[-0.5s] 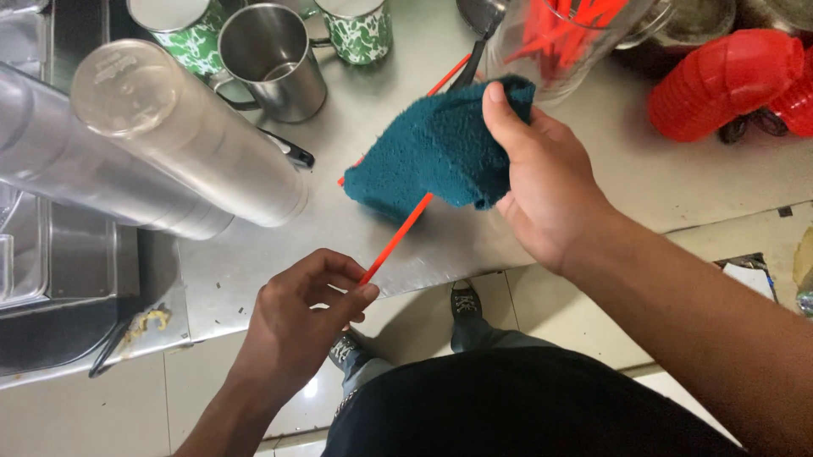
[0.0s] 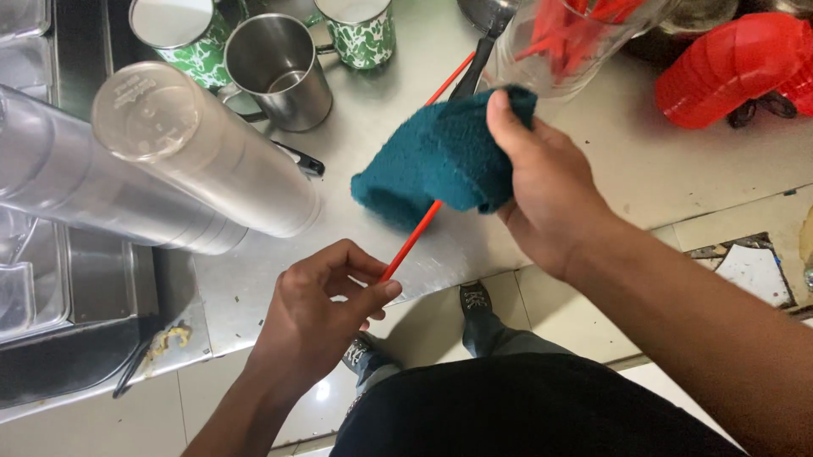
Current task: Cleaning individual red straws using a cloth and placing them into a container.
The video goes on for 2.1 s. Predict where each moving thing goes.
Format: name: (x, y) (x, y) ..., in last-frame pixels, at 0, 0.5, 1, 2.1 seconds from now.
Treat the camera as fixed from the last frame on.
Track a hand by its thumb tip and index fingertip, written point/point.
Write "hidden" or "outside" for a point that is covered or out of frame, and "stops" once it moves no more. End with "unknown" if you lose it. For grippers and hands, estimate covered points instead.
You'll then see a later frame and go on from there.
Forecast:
right hand: (502, 100)/(469, 115) (518, 90)/(481, 110) (502, 92)/(465, 111) (515, 98)/(481, 114)

